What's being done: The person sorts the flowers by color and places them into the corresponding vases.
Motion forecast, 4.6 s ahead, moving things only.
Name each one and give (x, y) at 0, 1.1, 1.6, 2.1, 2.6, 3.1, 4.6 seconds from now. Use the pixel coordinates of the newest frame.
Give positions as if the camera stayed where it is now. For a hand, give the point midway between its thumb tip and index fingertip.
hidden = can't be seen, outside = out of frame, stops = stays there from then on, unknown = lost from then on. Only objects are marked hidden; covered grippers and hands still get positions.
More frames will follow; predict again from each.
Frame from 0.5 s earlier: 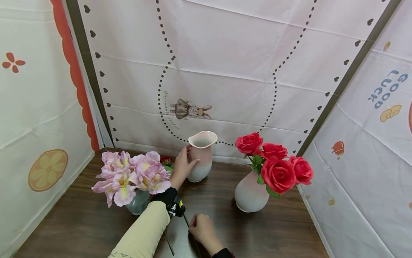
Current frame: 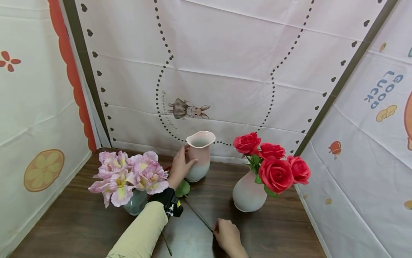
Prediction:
red sunflower with long stem: (181, 188) (213, 174) (204, 129) (211, 72) (215, 49) (212, 45) (179, 124)
right hand: (206, 230) (241, 231) (216, 191) (203, 151) (198, 125) (193, 112) (196, 142)

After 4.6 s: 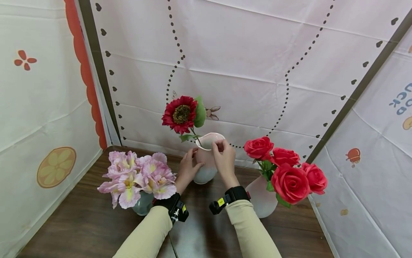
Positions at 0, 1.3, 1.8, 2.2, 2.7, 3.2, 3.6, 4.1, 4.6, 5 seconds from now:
red sunflower with long stem: (173, 245) (173, 245) (179, 235) (183, 227) (188, 219) (193, 201) (205, 197) (219, 179) (227, 138) (226, 103)

